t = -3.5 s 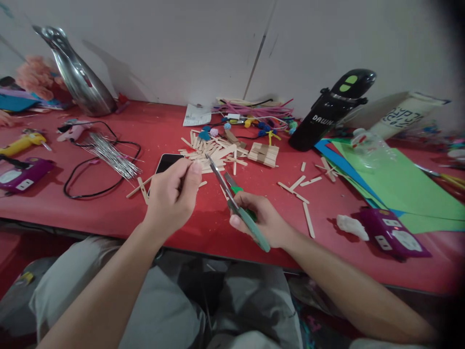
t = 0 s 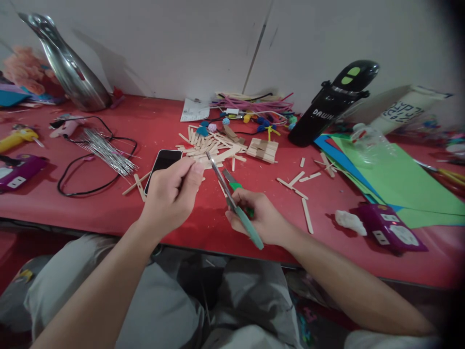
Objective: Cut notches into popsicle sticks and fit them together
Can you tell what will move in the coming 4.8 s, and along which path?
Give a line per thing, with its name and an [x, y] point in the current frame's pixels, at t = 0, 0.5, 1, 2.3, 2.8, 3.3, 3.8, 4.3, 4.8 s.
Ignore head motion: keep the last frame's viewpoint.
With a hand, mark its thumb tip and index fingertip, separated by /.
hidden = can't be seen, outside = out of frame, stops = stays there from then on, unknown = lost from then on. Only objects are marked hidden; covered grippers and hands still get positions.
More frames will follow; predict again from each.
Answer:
wooden popsicle stick: [204, 163] [205, 164] [201, 162] [214, 172] [216, 173] stops
left hand: [199, 166]/[187, 191] [200, 168]/[191, 192] [198, 166]/[186, 191] [210, 173]/[197, 195] [212, 175]/[201, 196] [210, 174]/[198, 195] [212, 175]/[200, 195] stops
right hand: [225, 218]/[235, 216] [226, 216]/[241, 217] [220, 217]/[237, 214] [224, 212]/[233, 211] [223, 217]/[237, 215] [220, 216]/[234, 213] [222, 210]/[231, 210] [222, 213]/[234, 213] [223, 209]/[229, 208]

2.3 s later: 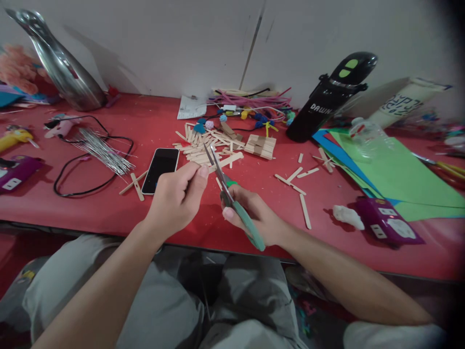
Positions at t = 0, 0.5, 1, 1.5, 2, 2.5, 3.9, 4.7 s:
wooden popsicle stick: [209, 170] [211, 170] [210, 170] [211, 170] [211, 170] [213, 170] [214, 172] [197, 158]
left hand: [204, 171]/[192, 193] [207, 172]/[197, 194] [205, 171]/[193, 193] [207, 173]/[195, 193] [206, 172]/[195, 193] [208, 173]/[198, 193] [209, 173]/[200, 192] [193, 160]/[188, 184]

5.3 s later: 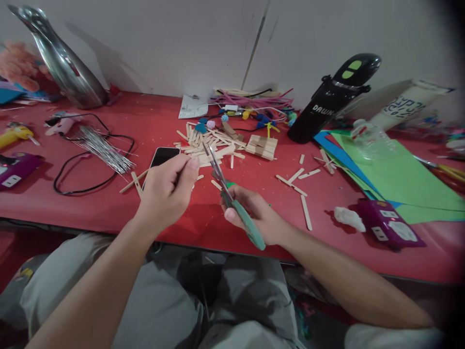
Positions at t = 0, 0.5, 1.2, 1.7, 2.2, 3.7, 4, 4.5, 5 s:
wooden popsicle stick: [200, 158] [207, 165] [208, 165] [212, 170] [214, 171] stops
left hand: [195, 163]/[187, 187] [201, 167]/[190, 191] [201, 168]/[189, 191] [206, 174]/[191, 195] [208, 173]/[194, 195] [210, 174]/[197, 194] stops
right hand: [221, 211]/[229, 209] [224, 209]/[227, 207] [224, 209]/[229, 208] [214, 224]/[230, 209] [217, 216]/[234, 212] [219, 210]/[228, 206] [221, 207]/[230, 208] [219, 209]/[230, 208] [221, 211]/[225, 206]

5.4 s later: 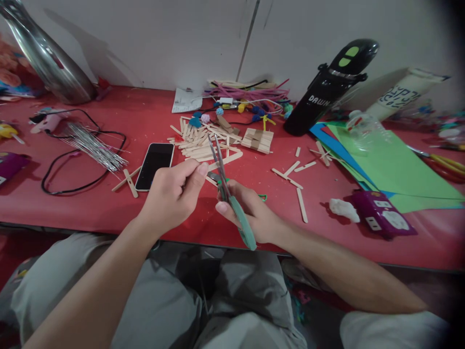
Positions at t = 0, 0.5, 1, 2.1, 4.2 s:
wooden popsicle stick: [210, 167] [210, 166] [210, 168] [212, 168] [197, 159]
left hand: [204, 169]/[190, 191] [203, 170]/[190, 191] [204, 171]/[191, 193] [205, 171]/[196, 192] [194, 159]/[193, 180]
right hand: [214, 204]/[225, 204] [215, 208]/[222, 202] [214, 210]/[220, 201] [218, 216]/[221, 202] [218, 214]/[228, 199]

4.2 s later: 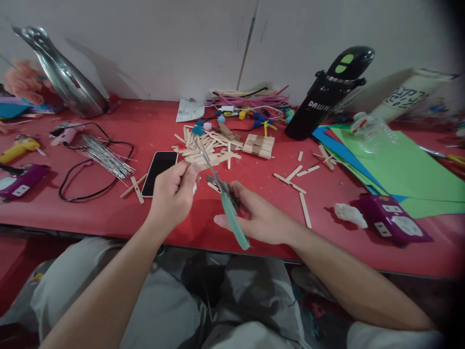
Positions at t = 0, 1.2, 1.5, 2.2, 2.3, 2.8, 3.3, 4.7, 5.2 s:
wooden popsicle stick: [198, 167] [181, 158] [180, 157] [180, 158] [181, 158] [182, 161] [182, 162] [181, 159] [183, 158]
left hand: [194, 168]/[194, 187] [175, 159]/[177, 183] [174, 160]/[176, 183] [175, 160]/[175, 183] [175, 161]/[175, 183] [176, 163]/[175, 186] [176, 164]/[175, 188] [176, 161]/[179, 182] [177, 162]/[180, 183]
right hand: [218, 219]/[228, 204] [211, 215]/[228, 212] [211, 216]/[229, 213] [210, 216]/[230, 215] [209, 216]/[230, 215] [214, 212]/[233, 216] [218, 213]/[235, 219] [210, 216]/[230, 216] [209, 215]/[229, 217]

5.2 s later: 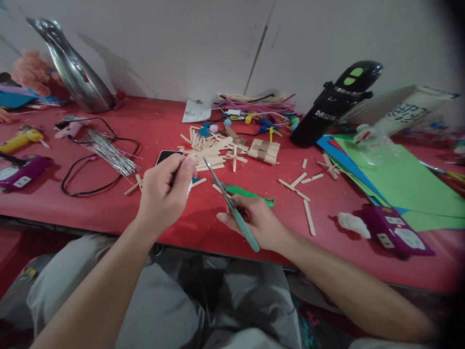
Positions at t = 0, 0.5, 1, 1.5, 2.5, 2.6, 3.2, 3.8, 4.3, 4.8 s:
green-handled scissors: [231, 205] [231, 204] [231, 204] [231, 202] [234, 201] [235, 201] [236, 196] [227, 201] [228, 204] [231, 205]
left hand: [191, 161]/[192, 182] [190, 161]/[191, 181] [190, 160]/[191, 181] [193, 156]/[194, 177] [259, 239]/[239, 233] [258, 238]/[238, 232] [237, 209]/[225, 204] [190, 165]/[190, 182] stops
right hand: [217, 216]/[236, 220] [217, 216]/[237, 220] [218, 216]/[238, 221] [224, 213]/[240, 220] [222, 212]/[223, 212] [222, 211]/[225, 214] [220, 207]/[232, 214] [213, 223]/[229, 216] [212, 228]/[236, 217] [216, 213]/[243, 217]

